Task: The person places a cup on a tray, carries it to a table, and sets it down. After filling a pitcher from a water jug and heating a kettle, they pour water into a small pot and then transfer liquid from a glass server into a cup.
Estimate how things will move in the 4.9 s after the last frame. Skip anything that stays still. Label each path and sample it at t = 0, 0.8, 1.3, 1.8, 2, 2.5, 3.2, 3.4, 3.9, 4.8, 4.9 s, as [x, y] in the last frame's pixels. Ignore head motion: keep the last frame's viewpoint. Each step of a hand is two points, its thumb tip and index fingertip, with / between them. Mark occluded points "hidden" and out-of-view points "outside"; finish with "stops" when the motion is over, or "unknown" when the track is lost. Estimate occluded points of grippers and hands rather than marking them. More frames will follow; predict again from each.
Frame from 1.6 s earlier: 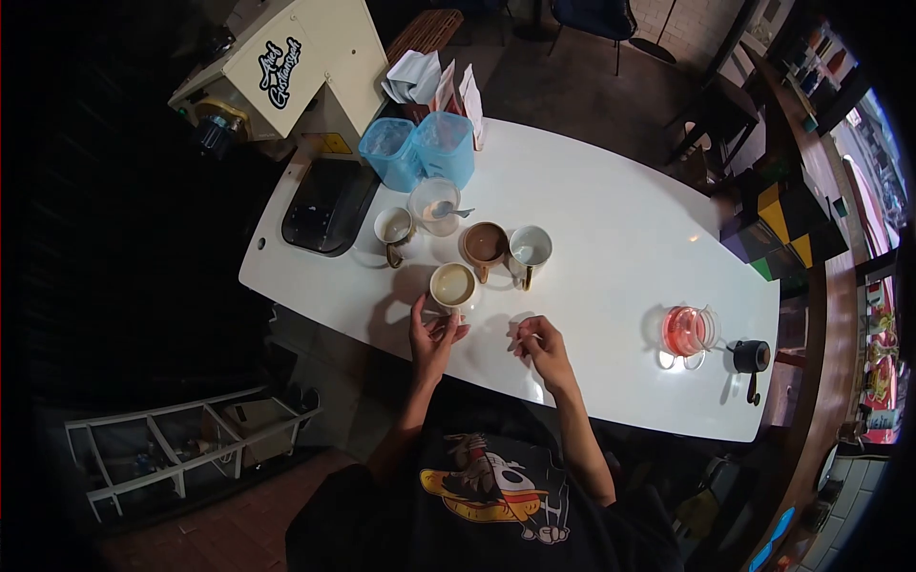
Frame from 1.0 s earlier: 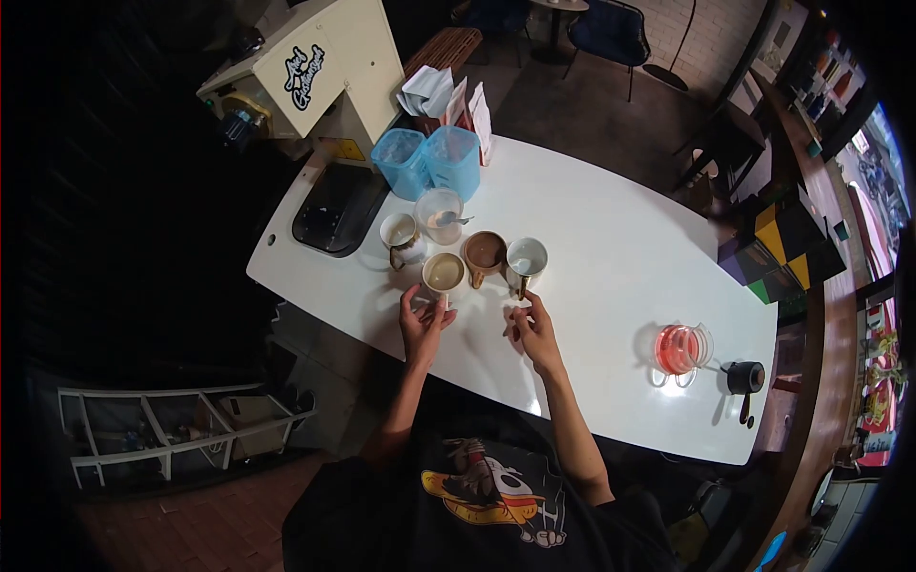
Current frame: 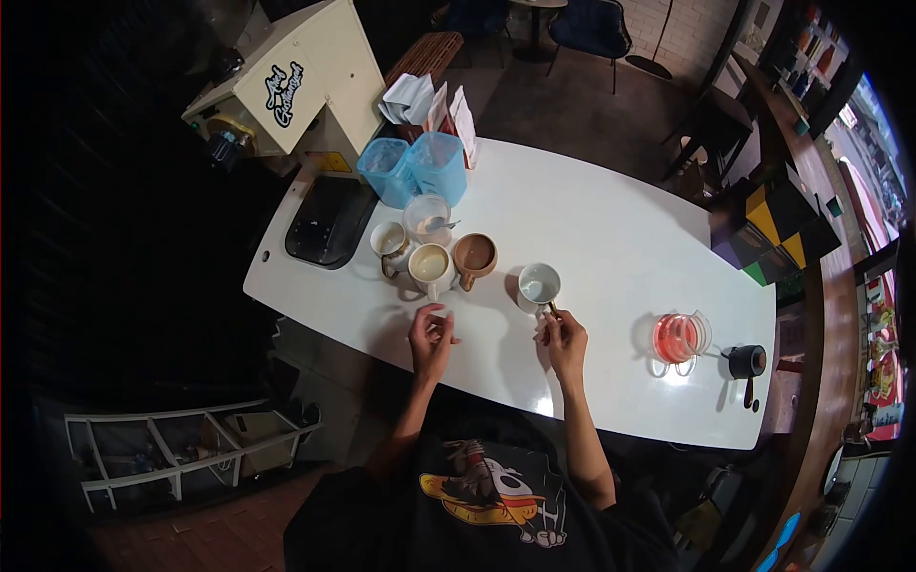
pale grey mug with gold handle: [538, 286] [562, 302] [598, 328] [612, 333] stops
glass server: [678, 336] [678, 336] [678, 336] [679, 344] [679, 349] [678, 348] [667, 357] [664, 357] [658, 359] [656, 349] [655, 348]
left hand: [451, 315]/[441, 302] [576, 328]/[574, 290] [610, 350]/[604, 316] [623, 351]/[616, 317] [626, 354]/[620, 317] stops
right hand: [551, 312]/[545, 318] [625, 404]/[625, 400] [690, 348]/[698, 365] [700, 351]/[692, 367] [705, 354]/[699, 367] [705, 350]/[696, 360] [695, 358]/[690, 374] [694, 357]/[690, 373] [690, 357]/[686, 375] [686, 346]/[685, 366] [685, 346]/[685, 366]

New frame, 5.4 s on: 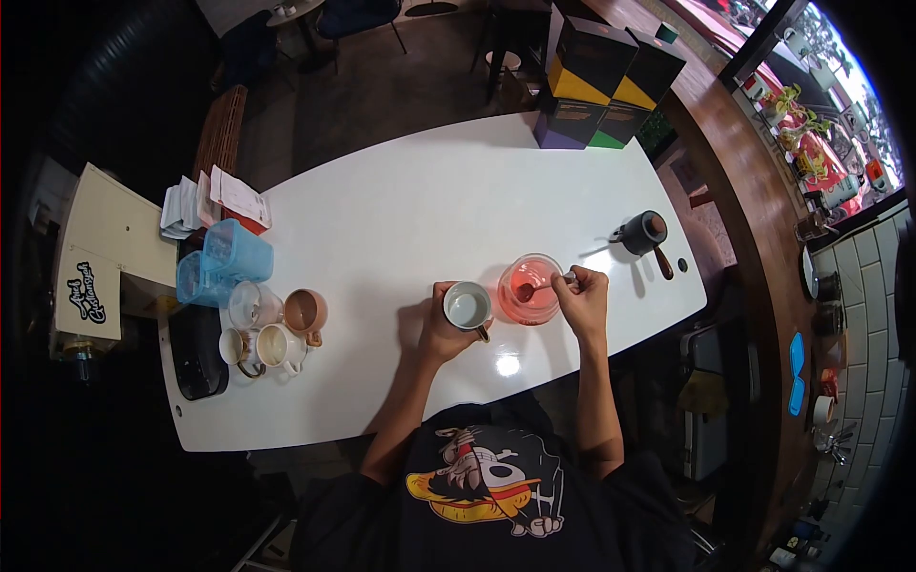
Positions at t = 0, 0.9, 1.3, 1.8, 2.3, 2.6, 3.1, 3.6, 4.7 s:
glass server: [531, 290] [512, 277] [497, 280] [498, 274] [501, 269] [495, 276] [488, 285] [489, 282] [564, 272]
right hand: [555, 272]/[569, 293] [522, 265]/[548, 265] [504, 277]/[521, 266] [509, 271]/[529, 263] [517, 265]/[532, 257] [502, 275]/[520, 266] [491, 287]/[509, 275] [494, 286]/[513, 274] [587, 262]/[590, 281]

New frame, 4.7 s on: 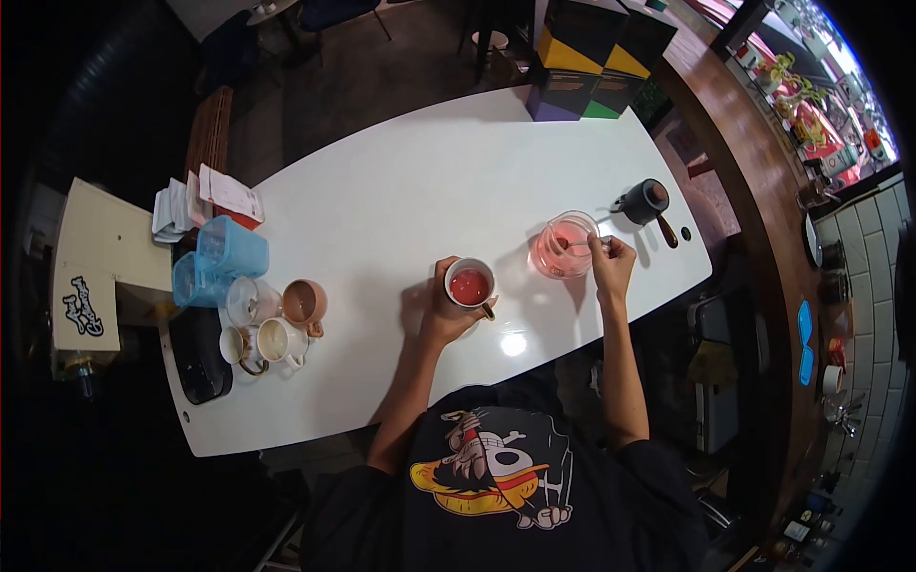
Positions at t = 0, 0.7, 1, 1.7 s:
left hand: [495, 299]/[462, 260] [496, 299]/[461, 260] [480, 306]/[444, 253] [398, 432]/[392, 415]
right hand: [590, 233]/[594, 252] [587, 220]/[587, 245] [592, 230]/[609, 237] [516, 324]/[527, 328]

